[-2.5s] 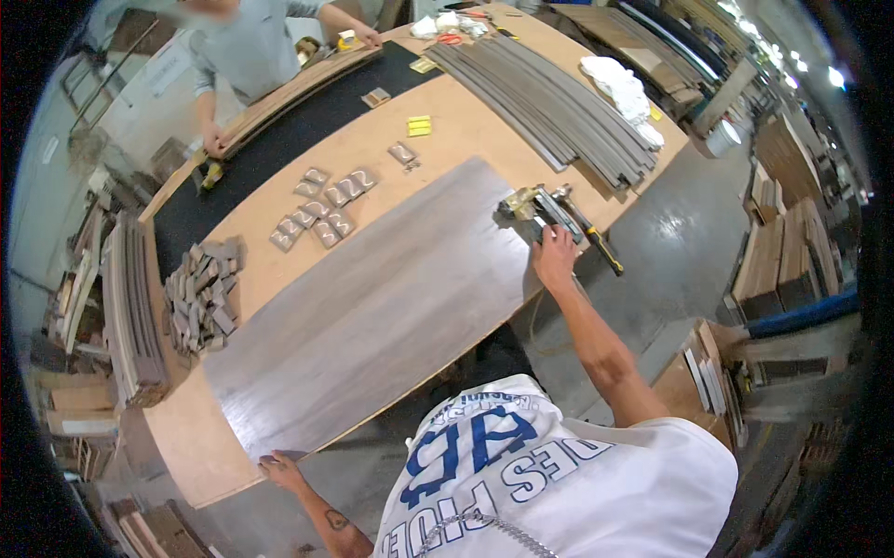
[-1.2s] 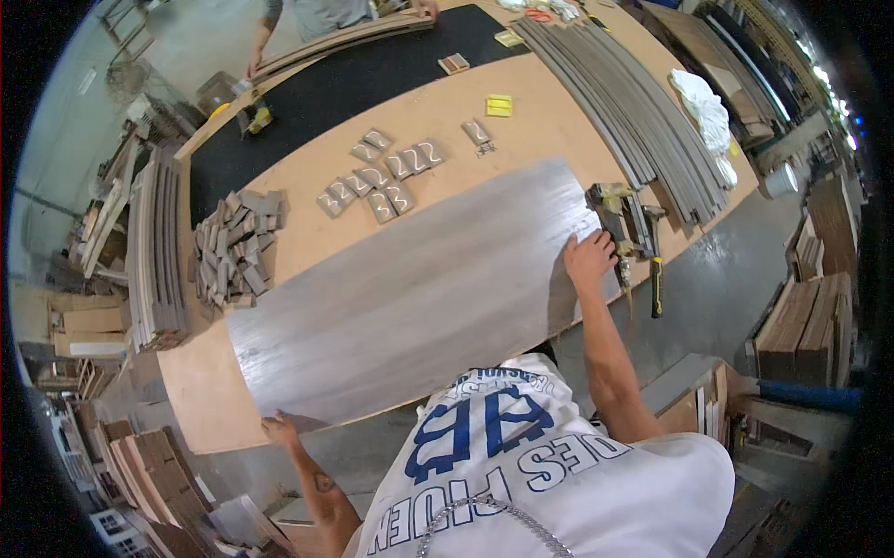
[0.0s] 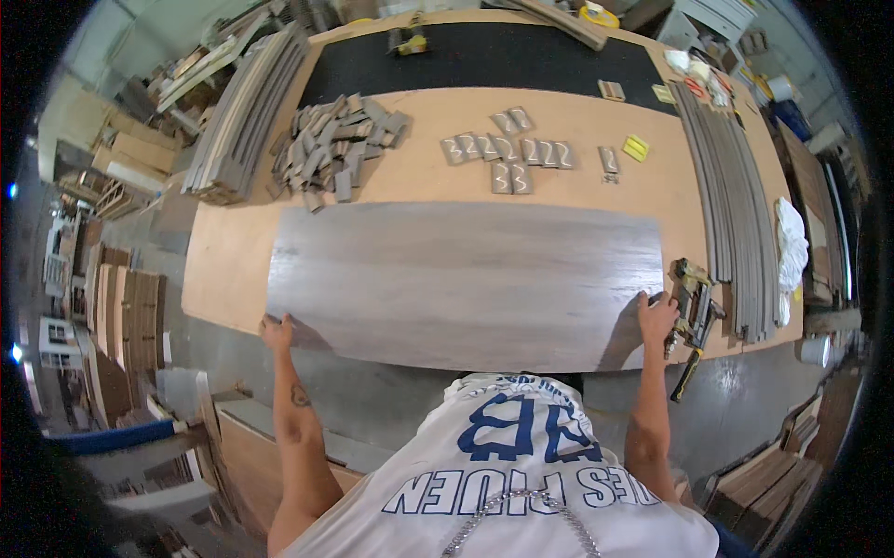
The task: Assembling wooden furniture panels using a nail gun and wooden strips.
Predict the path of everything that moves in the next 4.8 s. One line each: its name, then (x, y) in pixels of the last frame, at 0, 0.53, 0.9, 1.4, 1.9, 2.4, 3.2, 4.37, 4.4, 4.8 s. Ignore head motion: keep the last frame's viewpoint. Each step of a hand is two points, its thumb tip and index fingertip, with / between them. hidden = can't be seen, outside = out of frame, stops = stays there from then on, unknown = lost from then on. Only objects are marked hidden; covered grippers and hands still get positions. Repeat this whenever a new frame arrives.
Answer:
long wooden strip: hidden hidden hidden hidden (720, 202) (696, 215) (441, 291) (462, 299) (459, 301) (490, 312)
long wooden strip: hidden hidden hidden hidden (737, 210) (723, 197) (451, 278) (469, 282) (466, 284) (492, 294)
left hand: (286, 316)/(264, 313) (285, 311)/(265, 309) (340, 306)/(318, 300) (402, 304)/(379, 291) (460, 309)/(436, 296) (589, 289)/(575, 273) (454, 280)/(468, 285) (317, 272)/(294, 253) (316, 273)/(294, 253) (344, 296)/(335, 286)
right hand: (644, 295)/(667, 293) (640, 300)/(656, 299) (669, 296)/(676, 293) (728, 318)/(736, 310) (723, 301)/(733, 287) (737, 364)/(721, 332) (593, 323)/(586, 296) (597, 339)/(624, 305) (597, 339)/(624, 305) (633, 313)/(655, 294)

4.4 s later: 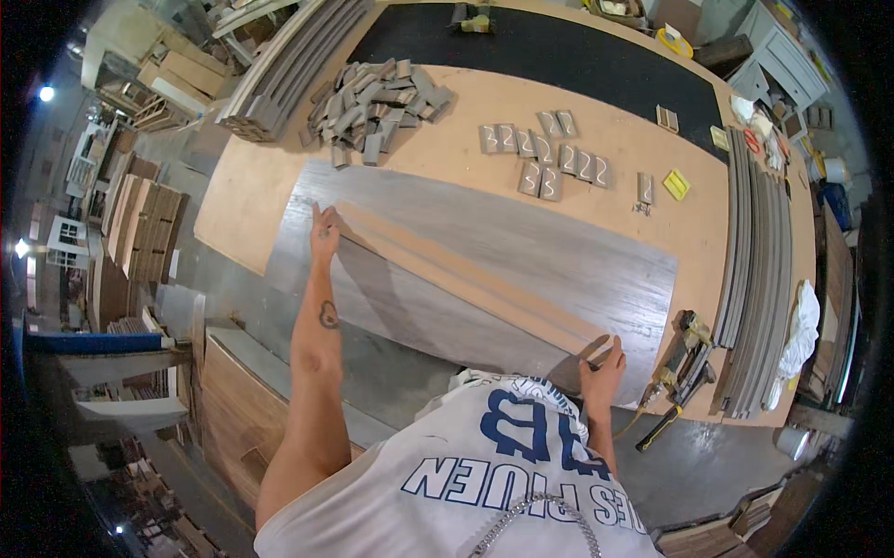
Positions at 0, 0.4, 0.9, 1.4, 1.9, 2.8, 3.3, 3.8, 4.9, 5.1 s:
long wooden strip: (458, 287) (486, 306) (437, 307) (480, 318) (464, 313) (445, 305) (451, 309) (453, 305) (456, 316) (450, 315)
long wooden strip: (468, 273) (491, 290) (441, 290) (477, 299) (474, 294) (470, 282) stops
small grey wooden block with glue: (645, 188) (645, 188) (645, 188) (645, 188) (645, 188) (646, 189) (650, 291) (630, 309) (587, 343) (575, 344)
left hand: (330, 225)/(312, 201) (350, 254)/(344, 243) (306, 266)/(294, 262) (359, 272)/(339, 263) (311, 259)/(302, 250) (372, 250)/(361, 233) (428, 286)/(423, 274) (523, 339)/(536, 317) (545, 360)/(553, 332) (539, 363)/(548, 336)
right hand: (583, 364)/(619, 338) (627, 348)/(654, 337) (581, 325)/(606, 309) (636, 341)/(653, 338) (606, 335)/(618, 319) (636, 204)/(663, 195) (639, 296)/(670, 301) (630, 326)/(650, 298) (595, 365)/(607, 345) (587, 366)/(592, 343)

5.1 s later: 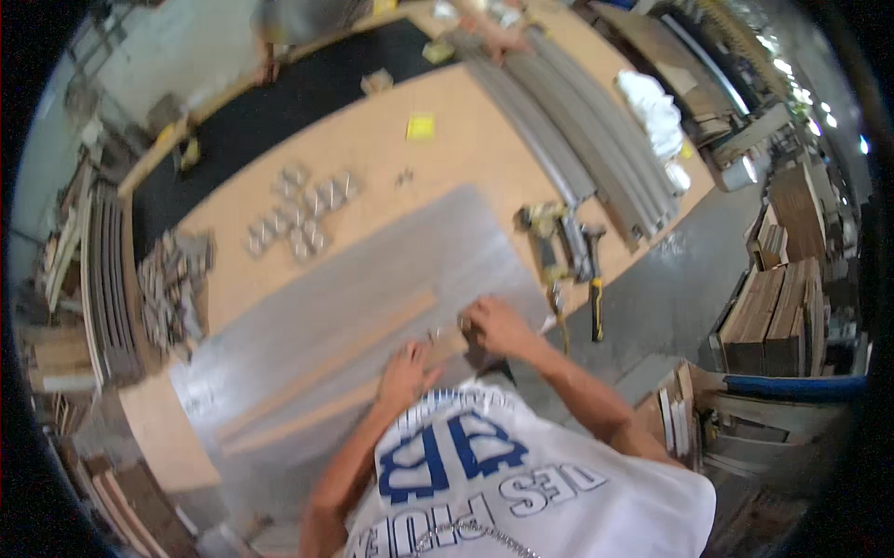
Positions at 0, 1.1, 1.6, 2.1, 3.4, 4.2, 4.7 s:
long wooden strip: (342, 402) (336, 410) (346, 396) (353, 391) (350, 392) (362, 386) (357, 385)
small grey wooden block with glue: (447, 333) (458, 340) (454, 337) (462, 329) (453, 331) (480, 334) (476, 329)
left hand: (439, 371)/(425, 345) (428, 370)/(419, 346) (433, 365)/(421, 341) (441, 355)/(431, 332) (440, 357)/(431, 332) (456, 349)/(448, 316) (452, 346)/(441, 316)
right hand: (481, 333)/(465, 315) (469, 336)/(465, 322) (475, 338)/(461, 317) (477, 334)/(462, 316) (473, 336)/(463, 319) (468, 349)/(479, 312) (465, 343)/(475, 310)

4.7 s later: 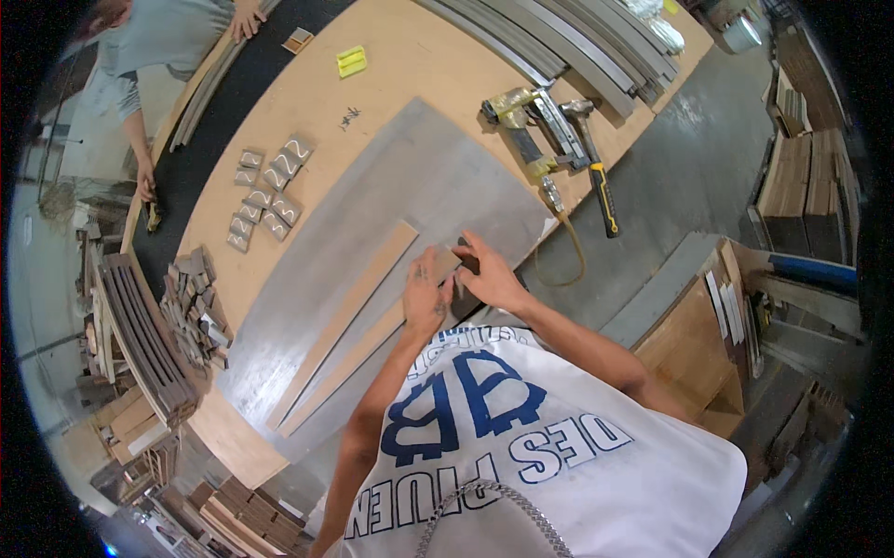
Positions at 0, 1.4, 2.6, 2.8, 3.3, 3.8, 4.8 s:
yellow pneumatic nail gun: (534, 130) (534, 130) (493, 251) (487, 250) (484, 253) (493, 258) (460, 277)
long wooden strip: (366, 342) (362, 350) (357, 358) stops
left hand: (452, 276)/(432, 247) (457, 274)/(436, 246) (461, 281)/(443, 248) (461, 283)/(441, 247) (459, 278)/(439, 246) (453, 286)/(441, 243) (443, 296)/(425, 272)
right hand: (463, 270)/(467, 231) (469, 269)/(469, 245) (495, 261)/(495, 247) (487, 261)/(505, 260) (486, 266)/(506, 254) (494, 273)/(513, 259) (468, 290)/(484, 272)

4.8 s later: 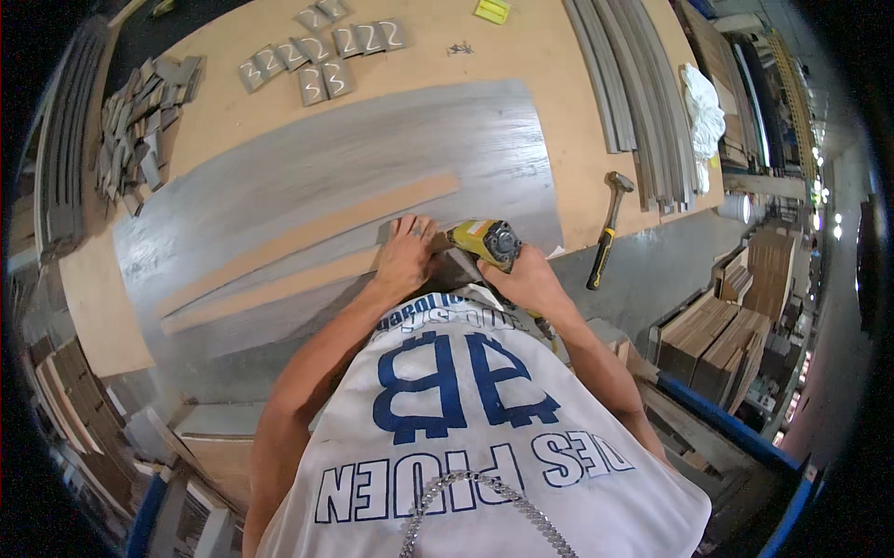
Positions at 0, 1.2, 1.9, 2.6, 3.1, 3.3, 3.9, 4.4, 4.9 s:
yellow pneumatic nail gun: (486, 251) (488, 259) (544, 201) (568, 187) stops
long wooden strip: (304, 236) (304, 236) (304, 236) (304, 236) (304, 236) (304, 236) (302, 241) (291, 238) (284, 241)
small grey wooden block with glue: (311, 85) (311, 85) (311, 85) (304, 89) (413, 167) (475, 162) (477, 154) (448, 152) (421, 172)
left hand: (438, 258)/(433, 226) (441, 257)/(437, 225) (365, 185)/(358, 185) (312, 106)/(279, 87) (390, 181)/(387, 164) (448, 192)/(417, 162) (414, 215)/(399, 183) (403, 215)/(389, 180) (398, 220)/(383, 183)
right hand: (486, 267)/(499, 259) (491, 277)/(507, 270) (524, 227)/(544, 191) (530, 190)/(564, 157) (423, 194)/(427, 159) (473, 179)/(470, 160) (494, 178)/(505, 155) (433, 180)/(468, 155) (445, 194)/(447, 163)

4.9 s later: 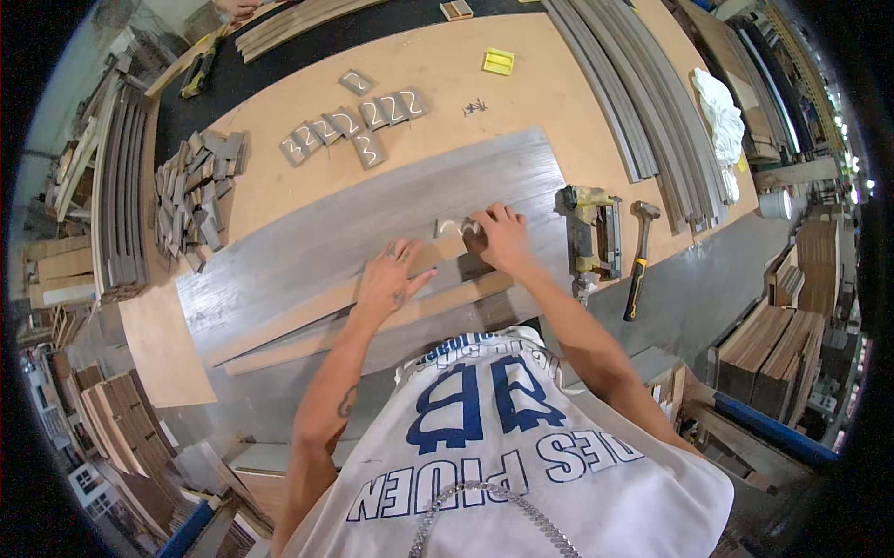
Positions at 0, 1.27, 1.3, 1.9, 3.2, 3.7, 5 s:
long wooden strip: (335, 299) (355, 297) (355, 298) (355, 295) (365, 292) (361, 294) (357, 292)
small grey wooden block with glue: (453, 229) (484, 236) (484, 237) (480, 235) (487, 237) stops
left hand: (434, 274)/(417, 242) (453, 267)/(441, 241) (453, 268)/(441, 240) (453, 269)/(447, 239) (473, 259)/(462, 221) (473, 258)/(463, 222) (463, 263)/(467, 223)
right hand: (478, 246)/(475, 217) (493, 253)/(481, 227) (492, 254)/(480, 227) (491, 254)/(478, 229) (490, 256)/(495, 226) (493, 256)/(496, 230) (494, 246)/(496, 223)

